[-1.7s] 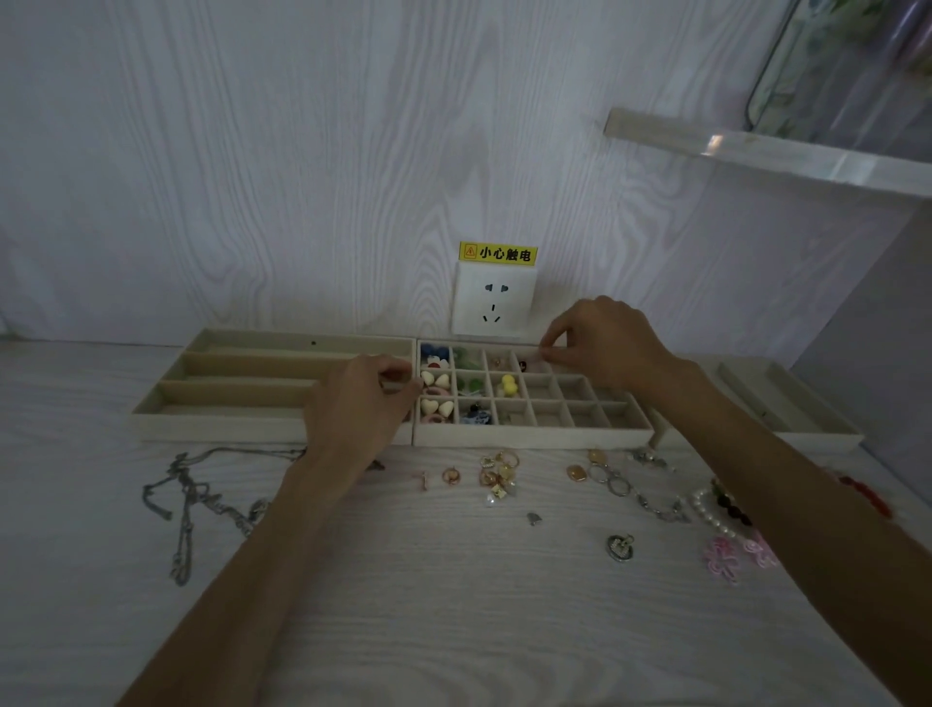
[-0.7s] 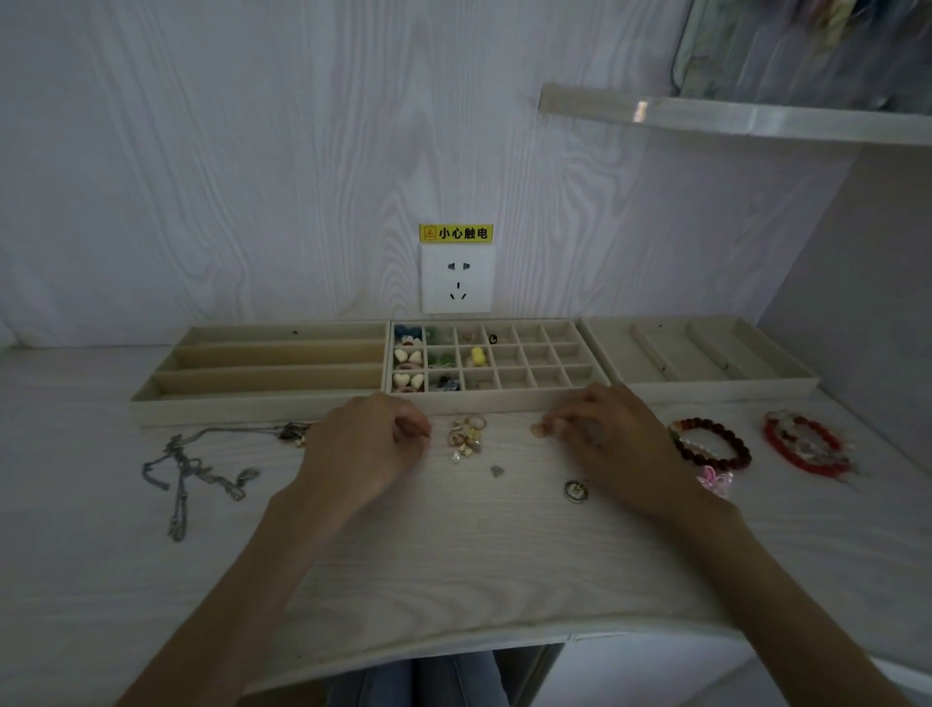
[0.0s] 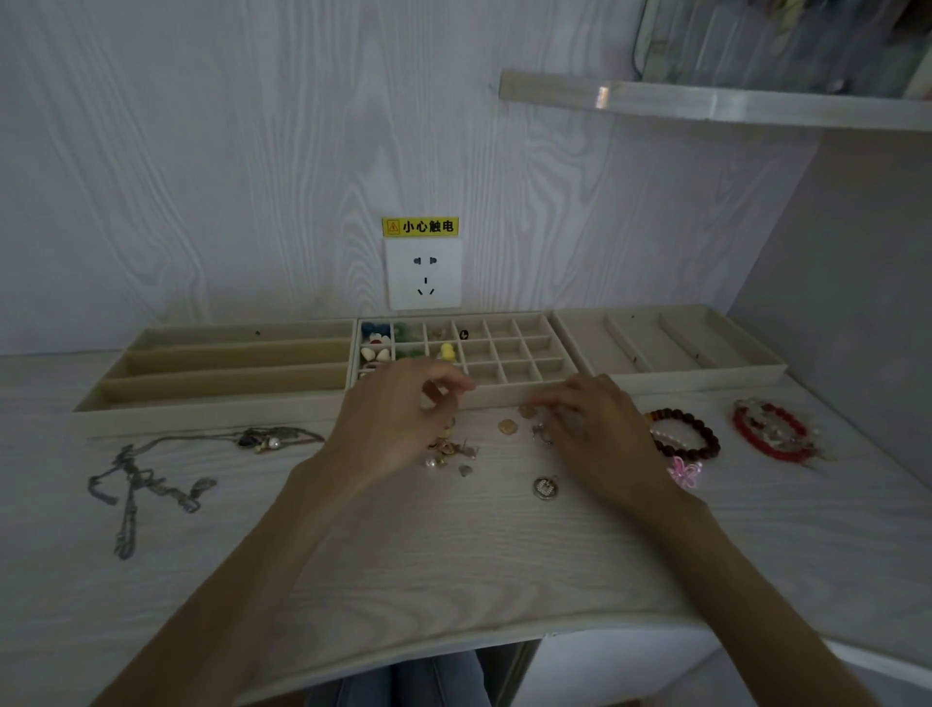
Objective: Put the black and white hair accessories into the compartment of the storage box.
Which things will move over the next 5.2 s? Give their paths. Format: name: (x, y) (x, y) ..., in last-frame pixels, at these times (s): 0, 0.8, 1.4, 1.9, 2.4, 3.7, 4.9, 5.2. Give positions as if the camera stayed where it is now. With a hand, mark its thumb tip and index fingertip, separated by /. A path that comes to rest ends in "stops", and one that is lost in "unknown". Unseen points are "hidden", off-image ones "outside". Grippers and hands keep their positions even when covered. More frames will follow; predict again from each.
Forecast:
white triangular earring: (386, 455) (386, 455) (386, 455) (386, 455) (395, 448) (505, 327) hidden hidden
white triangular earring: hidden hidden (489, 374) (482, 439) stops
left hand: (459, 390)/(478, 381) (442, 438)/(450, 434) (394, 351)/(411, 338) (387, 441)/(403, 428) (405, 435)/(409, 429) (339, 342)/(347, 337) (358, 345)/(354, 338) (356, 348)/(354, 340)
right hand: (550, 411)/(527, 406) (456, 436)/(449, 439) (487, 362)/(478, 378) (487, 414)/(473, 408) (503, 403)/(493, 400) (488, 325)/(487, 318) (505, 326)/(501, 323) (508, 383)/(500, 376)

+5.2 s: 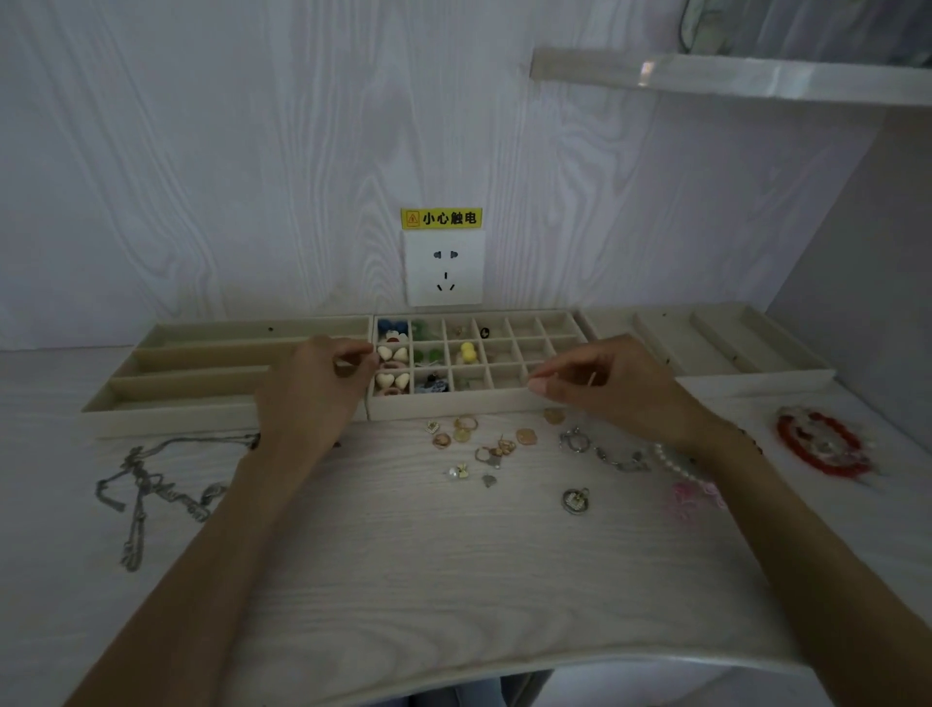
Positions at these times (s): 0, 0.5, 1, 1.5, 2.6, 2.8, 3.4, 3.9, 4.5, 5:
black earring with gold back: (526, 436) (526, 436) (525, 409) (514, 399) (514, 353) (508, 359) (504, 382) stops
small gold ring: (441, 439) (441, 439) (444, 435) hidden (466, 431) stops
left hand: (373, 347)/(371, 338) (449, 431)/(457, 424) (456, 424)/(455, 429) (513, 402)/(520, 374) (377, 364)/(371, 362) (376, 364)/(372, 357) (380, 364)/(373, 358) (378, 368)/(362, 392) (398, 356)/(403, 337) (455, 379)/(469, 375)
right hand: (536, 388)/(527, 380) (538, 414)/(516, 404) (524, 397)/(520, 411) (511, 395)/(510, 409) (510, 345)/(512, 338) (501, 352)/(501, 345) (499, 377)/(495, 368) (494, 377)/(499, 365) (539, 400)/(552, 399) (529, 388)/(551, 396)

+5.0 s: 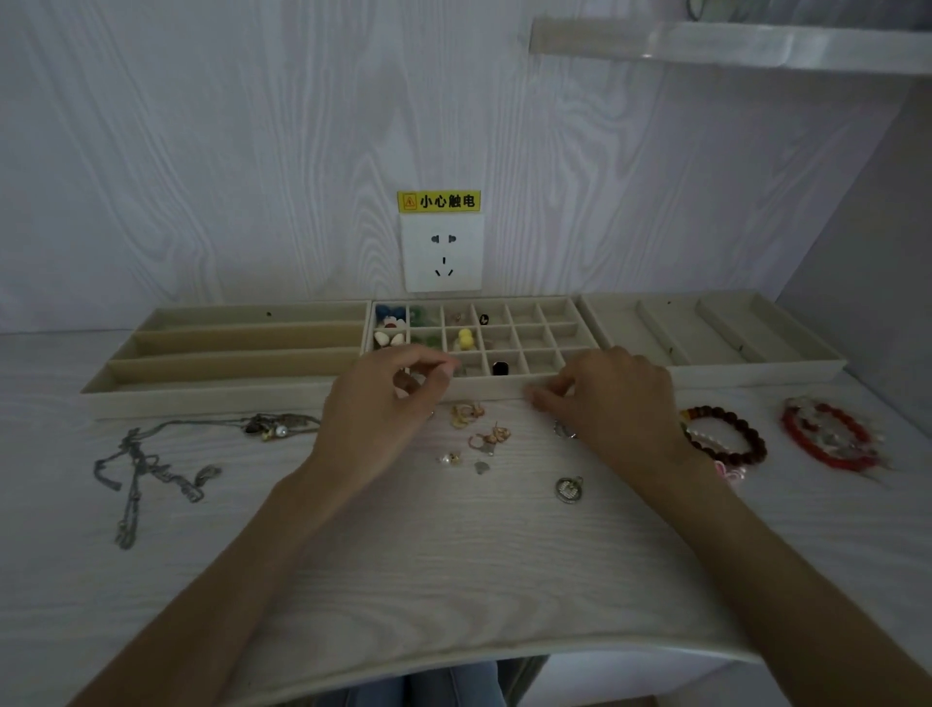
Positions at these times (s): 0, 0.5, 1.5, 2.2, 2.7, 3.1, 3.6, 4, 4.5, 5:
black earring with gold back: (534, 406) (520, 408) (481, 380) (524, 342) (513, 367) stops
left hand: (448, 365)/(463, 361) (469, 388)/(481, 379) (473, 373)/(483, 361) (411, 355)/(419, 346) (414, 359)/(410, 354) (417, 338)/(433, 329) (483, 345)/(514, 336) (489, 338)/(515, 340) (482, 332)/(505, 340) (485, 340)/(485, 367)
right hand: (525, 375)/(549, 384) (513, 394)/(512, 395) (498, 392)/(475, 371) (520, 332)/(519, 328) (498, 350)/(498, 340) (530, 322)/(506, 321) (557, 350)/(516, 353) (547, 355)/(507, 355) (545, 349)/(516, 353) (537, 358)/(517, 374)

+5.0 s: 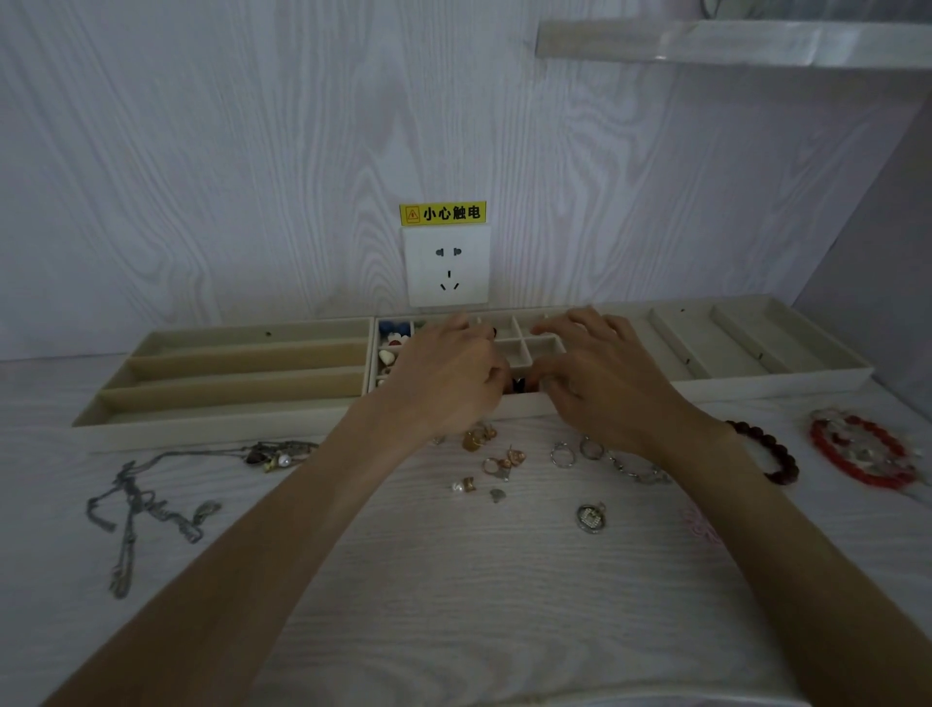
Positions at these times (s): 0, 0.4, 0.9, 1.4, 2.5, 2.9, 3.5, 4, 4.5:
white triangular earring: (515, 456) (515, 456) (515, 456) (514, 393) (502, 285) (513, 297) (513, 289) (512, 354) (510, 357)
left hand: (495, 357)/(495, 385) (488, 341)/(517, 363) (449, 388)/(465, 372) (435, 362)/(453, 348) (503, 284)/(505, 290) (512, 299)/(513, 296) (496, 305)/(505, 295) (473, 306)/(495, 312) (453, 332)/(493, 319)
right hand: (551, 375)/(529, 390) (574, 336)/(552, 337) (499, 438)/(495, 431) (509, 386)/(500, 384) (530, 261)/(511, 270) (516, 291)/(509, 286) (515, 283)/(515, 287) (502, 343)/(508, 338) (501, 338)/(504, 330)

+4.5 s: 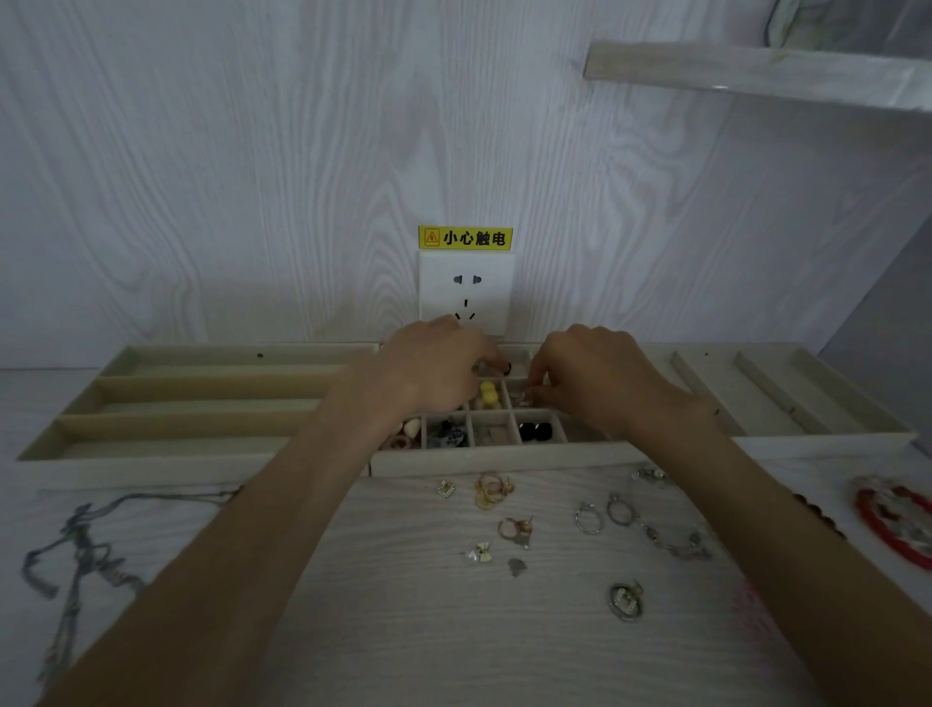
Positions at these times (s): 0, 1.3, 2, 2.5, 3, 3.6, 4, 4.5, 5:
left hand: (467, 367)/(509, 354) (477, 367)/(526, 380) (507, 379)/(530, 390) (508, 380)/(532, 389) (499, 368)/(528, 390) (507, 379)/(531, 390) (498, 341)/(520, 364) (512, 357)/(521, 364) (514, 361)/(515, 364)
right hand: (519, 377)/(521, 367) (545, 366)/(504, 380) (555, 362)/(508, 381) (550, 374)/(508, 383) (556, 371)/(510, 386) (557, 373)/(513, 388) (558, 360)/(521, 375) (551, 372)/(502, 383) (555, 372)/(502, 384)

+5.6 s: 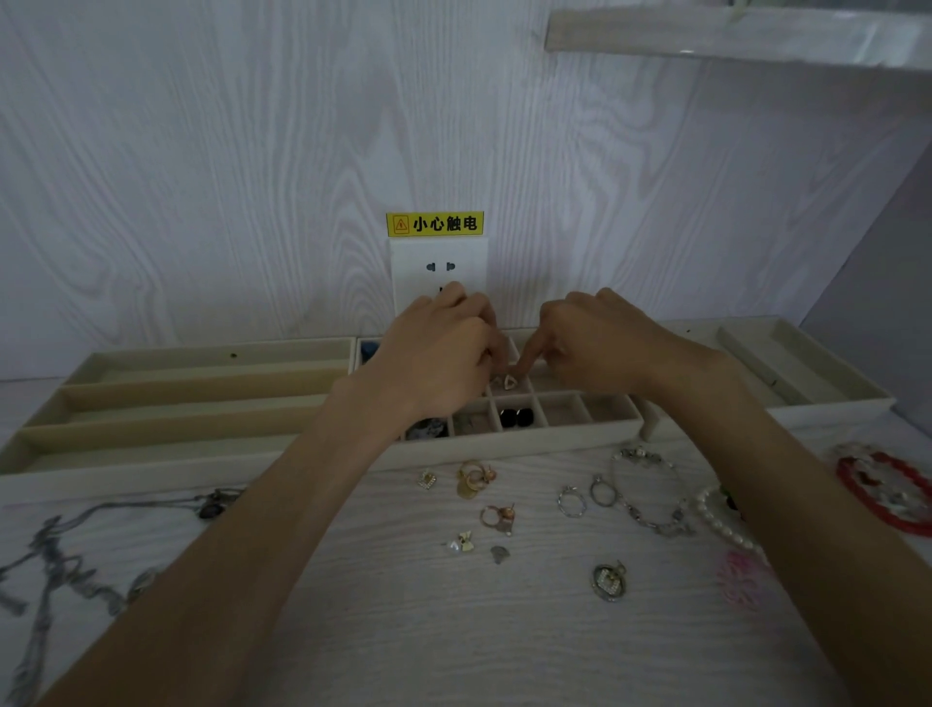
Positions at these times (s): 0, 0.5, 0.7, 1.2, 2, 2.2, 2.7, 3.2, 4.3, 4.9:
left hand: (493, 341)/(513, 348) (487, 353)/(507, 362) (481, 339)/(503, 347) (463, 325)/(484, 345) (469, 333)/(485, 343) (470, 333)/(484, 343) (468, 334)/(483, 347) (493, 354)/(516, 377) (451, 414)/(469, 400) (481, 549)/(475, 527)
right hand: (540, 347)/(499, 365) (535, 356)/(495, 375) (539, 341)/(497, 353) (487, 369)/(483, 359) (496, 370)/(493, 365) (489, 370)/(486, 364) (490, 371)/(481, 368) (539, 349)/(499, 369) (531, 451)/(511, 448) (483, 495)/(480, 504)

